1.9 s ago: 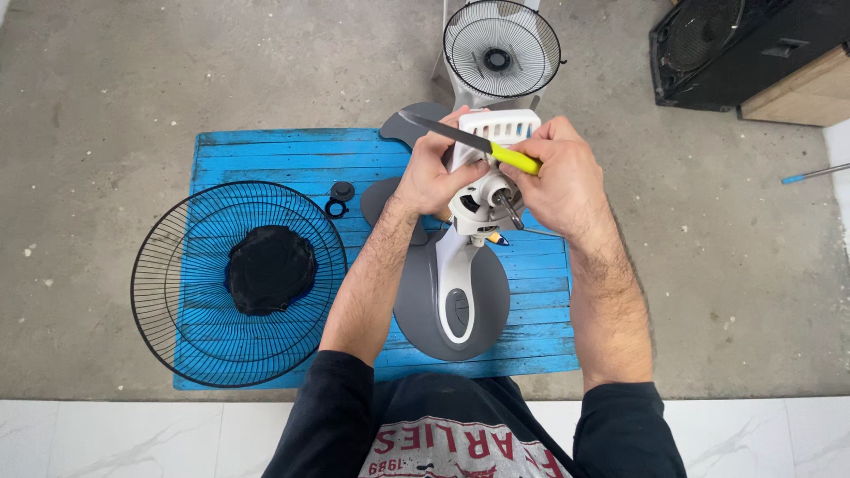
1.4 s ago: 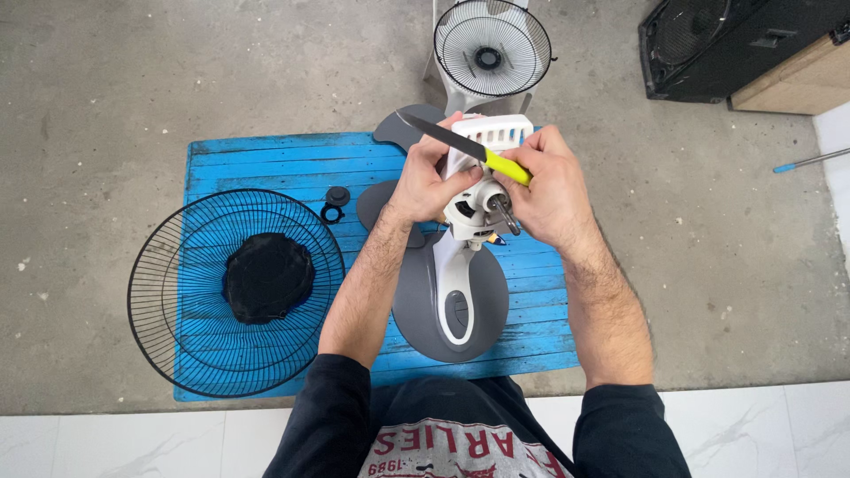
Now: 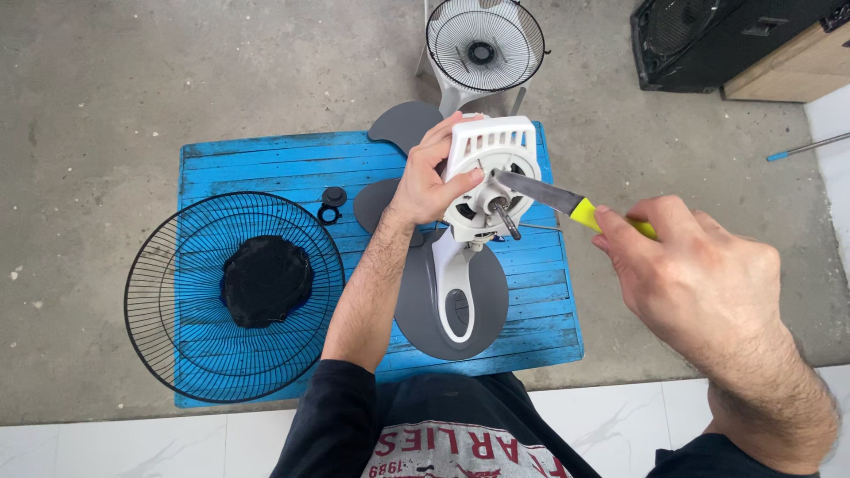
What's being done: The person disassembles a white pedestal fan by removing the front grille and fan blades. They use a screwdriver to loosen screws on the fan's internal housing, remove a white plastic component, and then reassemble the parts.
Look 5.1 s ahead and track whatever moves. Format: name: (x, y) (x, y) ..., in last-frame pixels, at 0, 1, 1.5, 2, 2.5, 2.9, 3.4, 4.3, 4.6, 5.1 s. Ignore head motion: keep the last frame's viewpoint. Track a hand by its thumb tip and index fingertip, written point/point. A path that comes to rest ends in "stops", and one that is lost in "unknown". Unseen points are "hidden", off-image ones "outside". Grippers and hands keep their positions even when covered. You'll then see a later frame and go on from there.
knife with lime-green handle: (574, 206) (557, 220) (550, 222) (557, 175) (560, 180) (566, 191) (557, 189) (567, 214) stops
right hand: (602, 250)/(604, 217) (599, 262)/(594, 217) (596, 251)/(605, 236) (622, 206)/(625, 194) (623, 211)/(629, 192) (590, 210)/(645, 241) (613, 220)/(628, 218) (599, 251)/(636, 253) (597, 259)/(612, 237) (612, 257)/(626, 250)

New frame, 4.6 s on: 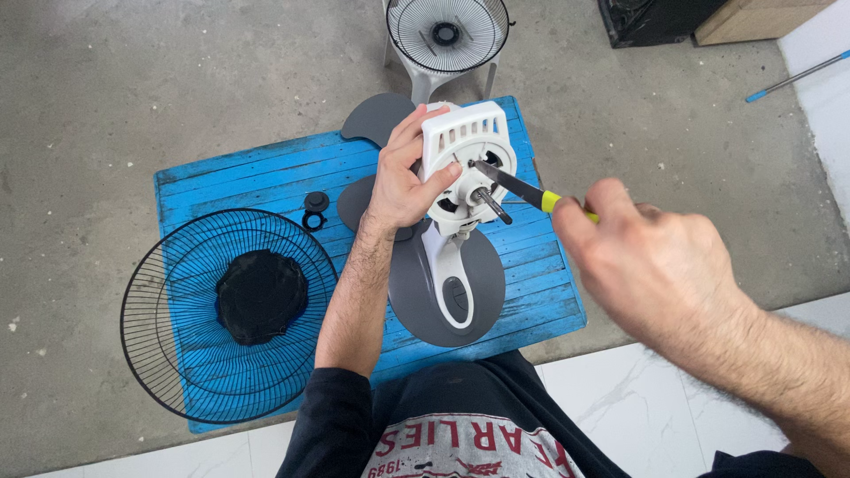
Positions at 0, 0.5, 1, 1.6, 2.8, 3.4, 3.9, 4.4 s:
knife with lime-green handle: (539, 198) (541, 196) (527, 208) (536, 185) (519, 183) (521, 183) (508, 180) (504, 170)
right hand: (575, 232)/(587, 208) (590, 227)/(602, 218) (580, 272)/(566, 243) (589, 223)/(586, 195) (587, 215)/(587, 200) (557, 203)/(595, 230) (573, 228)/(581, 193) (562, 209)/(575, 187)

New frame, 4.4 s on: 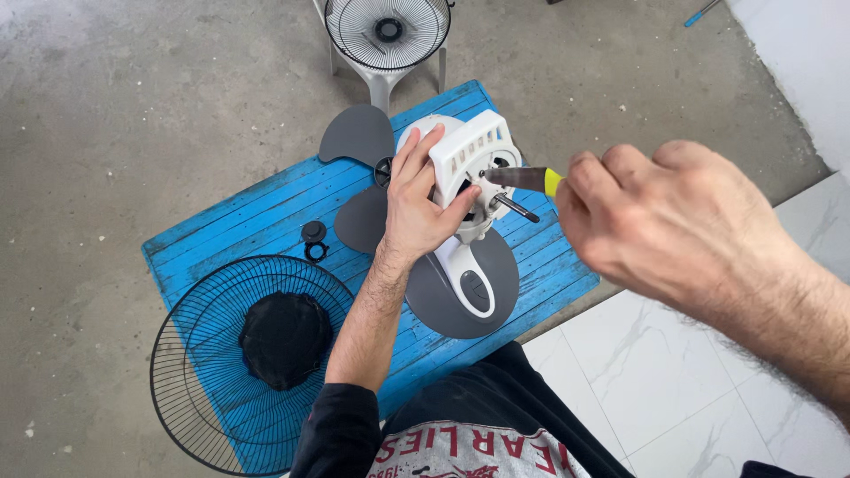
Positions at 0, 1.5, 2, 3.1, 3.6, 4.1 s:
knife with lime-green handle: (539, 179) (550, 203) (548, 203) (578, 199) (612, 171) (561, 221)
left hand: (473, 192)/(459, 153) (473, 193)/(457, 150) (476, 193)/(459, 151) (466, 202)/(452, 151) (467, 200)/(445, 143) (453, 174)/(435, 154)
right hand: (607, 206)/(614, 182) (583, 224)/(619, 247) (589, 222)/(620, 253) (601, 215)/(599, 187) (635, 170)/(639, 165) (553, 225)/(549, 220)

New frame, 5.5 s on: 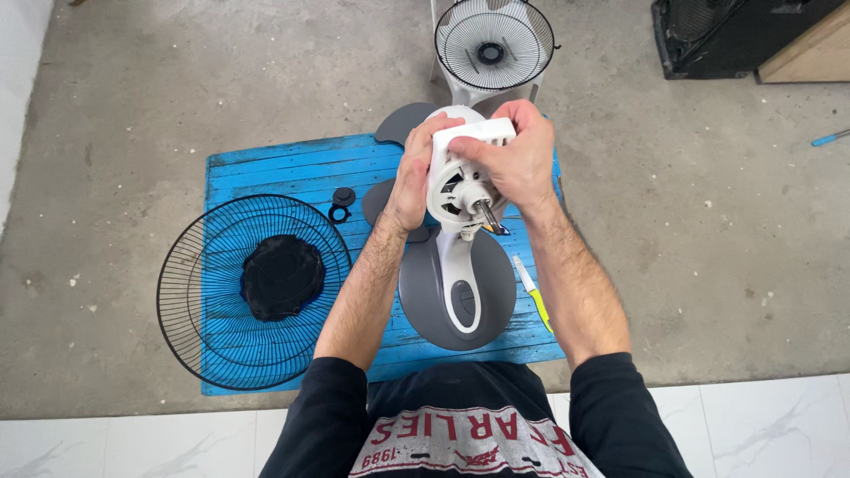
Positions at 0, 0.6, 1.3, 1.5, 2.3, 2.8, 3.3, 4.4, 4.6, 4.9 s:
white slotted plastic motor cover: (467, 177) (461, 168) (465, 175) (467, 177) (455, 192) (456, 194) (466, 179) (475, 183) (473, 179) (467, 175)
left hand: (419, 166)/(460, 130) (437, 176)/(416, 165) (446, 179)/(416, 180) (464, 194)/(419, 169) (453, 137)/(468, 123) (456, 138)/(472, 124) (468, 149)/(476, 123) (427, 186)/(438, 150) (414, 148)/(448, 144) (422, 162)/(466, 126)
right hand: (456, 137)/(489, 128) (480, 159)/(499, 154) (484, 144)/(503, 142) (462, 154)/(493, 146) (430, 150)/(445, 131) (429, 158)/(449, 142) (455, 132)/(492, 144) (523, 191)/(515, 189) (451, 253)/(560, 193) (417, 217)/(524, 178)

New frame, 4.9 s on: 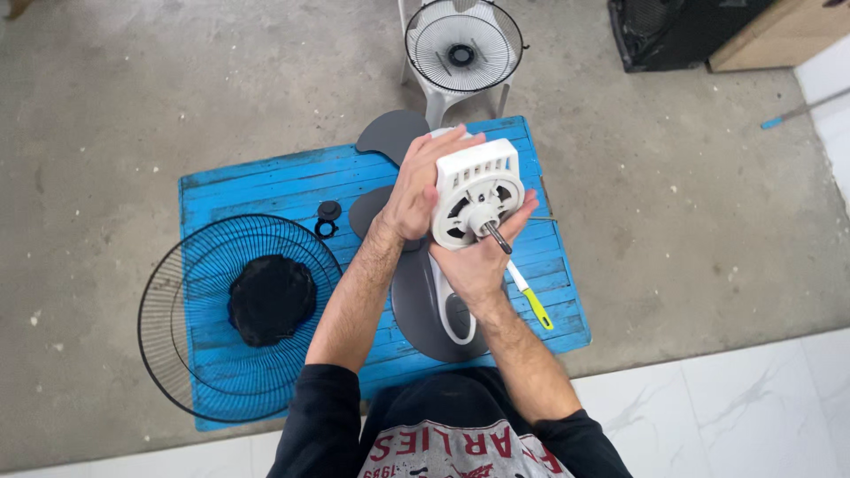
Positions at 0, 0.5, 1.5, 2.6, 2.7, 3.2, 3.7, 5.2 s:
knife with lime-green handle: (527, 292) (527, 292) (527, 292) (527, 292) (527, 292) (527, 292) (527, 292) (455, 323)
white slotted plastic motor cover: (477, 194) (468, 198) (488, 205) (461, 341) (450, 343) (420, 339) (434, 327) (395, 300)
left hand: (439, 189)/(475, 144) (414, 207)/(470, 148) (432, 214)/(475, 159) (443, 335)/(436, 315) (432, 334)/(426, 317) (406, 333)/(402, 318) (423, 320)/(420, 309) (385, 308)/(378, 291)
right hand: (423, 235)/(531, 192) (431, 247)/(529, 196) (521, 204)/(508, 185) (478, 341)/(460, 338) (463, 339)/(445, 334) (430, 339)/(416, 329) (444, 322)/(433, 316) (476, 347)/(474, 326)

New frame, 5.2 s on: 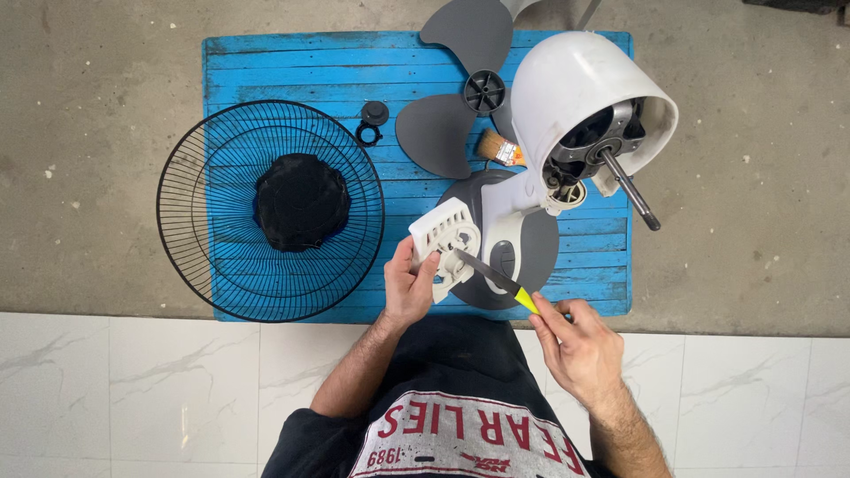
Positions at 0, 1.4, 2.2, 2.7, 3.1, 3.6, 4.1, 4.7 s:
left hand: (434, 254)/(428, 233) (441, 255)/(439, 237) stops
right hand: (532, 319)/(535, 297) (527, 318)/(545, 294) (537, 312)/(549, 288) (549, 313)/(537, 282) (542, 319)/(531, 291) (538, 304)/(544, 275) (555, 308)/(544, 274) (533, 319)/(554, 305)

